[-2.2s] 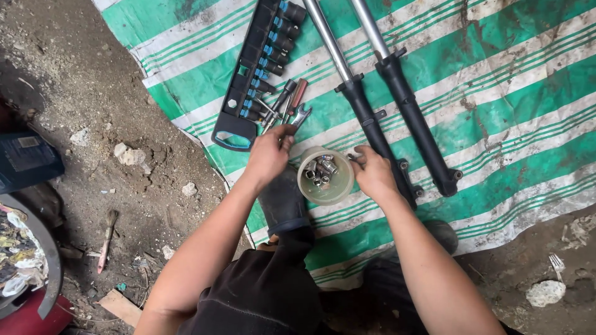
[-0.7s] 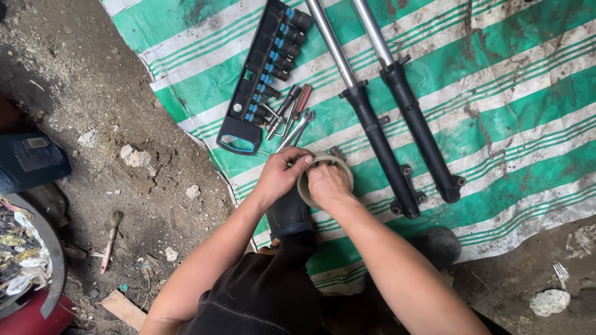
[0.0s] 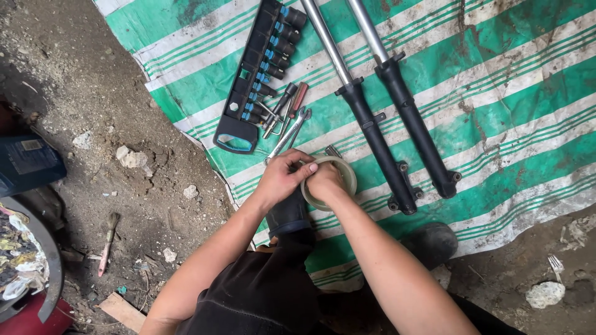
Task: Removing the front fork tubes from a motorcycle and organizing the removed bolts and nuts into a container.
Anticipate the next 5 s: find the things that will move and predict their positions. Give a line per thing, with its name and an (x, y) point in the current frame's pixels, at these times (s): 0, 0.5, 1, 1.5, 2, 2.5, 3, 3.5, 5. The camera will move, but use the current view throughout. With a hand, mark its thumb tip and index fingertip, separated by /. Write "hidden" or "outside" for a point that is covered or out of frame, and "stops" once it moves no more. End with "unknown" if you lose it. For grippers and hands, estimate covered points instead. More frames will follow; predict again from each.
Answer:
bunch of large chrome sockets: hidden hidden (369, 140) (332, 138) stops
right hand: (313, 169)/(311, 175) (308, 186)/(311, 186) (368, 146)/(366, 125) (372, 169)/(366, 164) (322, 179)/(317, 181) (338, 179)/(330, 178) (322, 181)/(313, 178) (334, 179)/(330, 179) (321, 170)/(326, 174)

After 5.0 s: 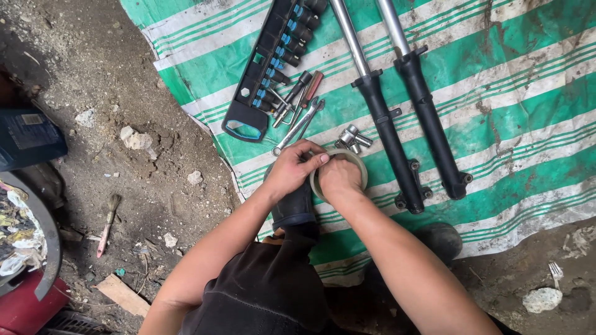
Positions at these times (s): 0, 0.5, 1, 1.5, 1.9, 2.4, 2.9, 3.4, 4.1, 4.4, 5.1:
short chrome socket: hidden hidden (409, 166) (368, 155) (364, 157) stops
right hand: (330, 168)/(333, 172) (328, 164)/(331, 175) (411, 178)/(397, 167) (382, 171)/(372, 161) (385, 176)/(368, 180) (333, 186)/(331, 186) (406, 172)/(386, 161) (328, 182)/(325, 159) (330, 179)/(321, 168) (331, 187)/(324, 171) (358, 190)/(363, 184)

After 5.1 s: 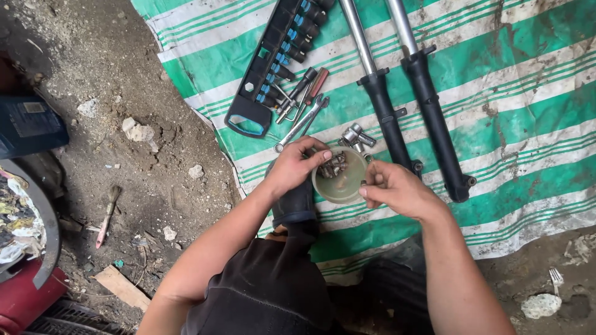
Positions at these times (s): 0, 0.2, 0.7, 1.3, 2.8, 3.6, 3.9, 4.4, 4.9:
translucent plastic container: (340, 175) (341, 175) (341, 176) (339, 176) (368, 206) (386, 191) (381, 188) (364, 175) (304, 140)
black and blue socket rack: (278, 57) (278, 57) (278, 57) (278, 57) (278, 57) (278, 57) (275, 64) (262, 54) (262, 54)
silver combination wrench: (300, 124) (300, 124) (300, 124) (300, 124) (307, 133) (319, 127) (303, 105) (268, 93) (265, 99)
red-handled screwdriver: (316, 86) (316, 86) (316, 86) (316, 86) (316, 86) (321, 103) (312, 86) (298, 69) (298, 69)
metal T-handle socket wrench: (295, 95) (295, 95) (295, 95) (295, 95) (295, 95) (304, 106) (298, 88) (261, 86) (261, 86)
small chrome socket: (363, 184) (364, 184) hidden hidden hidden (347, 201) stops
pile of small metal bits: (332, 165) (332, 165) (332, 165) (332, 165) (368, 194) (390, 187) (390, 185) (372, 176) (345, 164)
left hand: (329, 155)/(328, 152) (330, 155)/(329, 152) (329, 156)/(327, 153) (326, 157)/(324, 154) (312, 153)/(305, 138) (313, 144)/(323, 135) (284, 118)/(293, 112) (273, 114)/(277, 104) (274, 131)/(283, 117)
right hand: (363, 191)/(368, 185) (369, 196)/(373, 183) (378, 183)/(381, 178) (379, 186)/(375, 181) (389, 178)/(367, 182) (419, 177)/(396, 172) (420, 173)/(393, 168) (410, 167)/(388, 162) (297, 159)/(289, 123)

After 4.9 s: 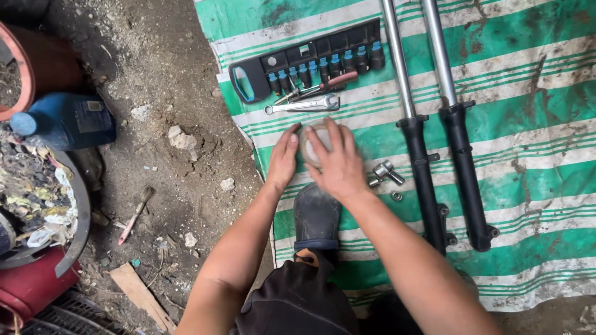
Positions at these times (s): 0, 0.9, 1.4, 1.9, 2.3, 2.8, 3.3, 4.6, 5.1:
translucent plastic container: (321, 146) (423, 173) (394, 209) (368, 138) (367, 135) (385, 169) (374, 209) (370, 131) (376, 128)
pile of small metal bits: (361, 171) (310, 135) stops
hex bit with socket: hidden hidden hidden hidden hidden hidden hidden (275, 139) (329, 188)
left hand: (292, 135)/(300, 122) (281, 137)/(285, 126) (322, 148)/(328, 136) (282, 142)/(282, 135) (281, 144)/(283, 137) (299, 151)/(295, 140) (306, 151)/(301, 139) (285, 143)/(272, 123) (329, 185)/(325, 166)
right hand: (312, 164)/(310, 128) (454, 172)/(464, 159) (433, 192)/(417, 175) (359, 153)/(369, 120) (358, 157)/(368, 122) (424, 182)/(420, 170) (402, 198)/(387, 193) (389, 128)/(367, 128) (346, 191)/(339, 185)

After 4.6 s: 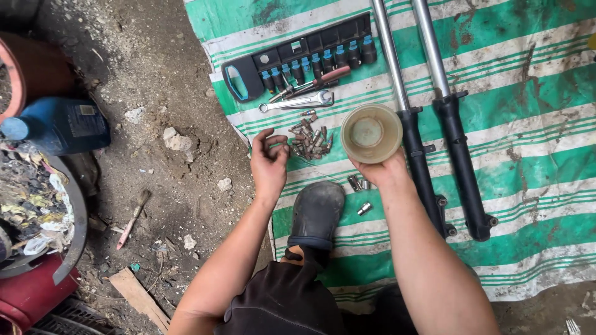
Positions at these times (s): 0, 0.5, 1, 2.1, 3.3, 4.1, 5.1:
hex bit with socket: (276, 146) (332, 193) (347, 196) (356, 199) (355, 183) (355, 190) (362, 191)
left hand: (286, 149)/(272, 130) (333, 190)/(327, 170) (329, 184)/(332, 170) (339, 220)/(341, 210) (346, 188)/(344, 162) (353, 193)/(352, 165) (342, 184)/(353, 171)
right hand: (390, 129)/(369, 130) (350, 195)/(343, 189) (355, 197)/(352, 190) (359, 199)/(356, 189) (362, 193)/(361, 183) (362, 194)/(361, 184) (382, 184)/(370, 183)

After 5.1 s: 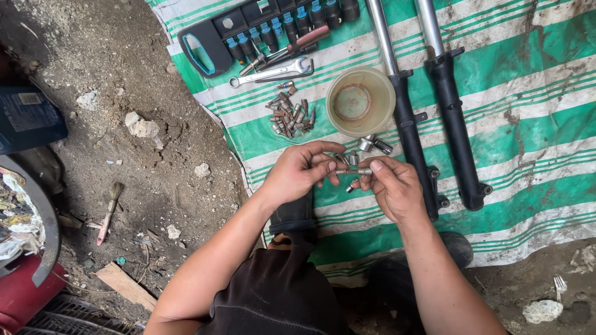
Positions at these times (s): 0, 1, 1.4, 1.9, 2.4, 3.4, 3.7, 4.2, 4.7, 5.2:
hex bit with socket: (354, 171) (357, 173) (358, 169) (344, 189) (351, 191) hidden hidden hidden hidden hidden
left hand: (331, 165)/(343, 151) (330, 159)/(345, 155) (313, 154)/(326, 142) (278, 154)/(282, 136) (298, 155)/(293, 134) (312, 135)/(321, 121) (313, 132)/(322, 127) (303, 141)/(304, 130) (349, 116)/(349, 97) (297, 145)/(299, 133)
right hand: (375, 162)/(362, 162) (376, 162)/(363, 161) (366, 173)/(360, 165) (344, 196)/(347, 192) (348, 201)/(352, 199) (337, 199)/(334, 195) (336, 200)/(333, 196) (340, 193)/(337, 190) (336, 197)/(334, 195) (340, 195)/(338, 192)

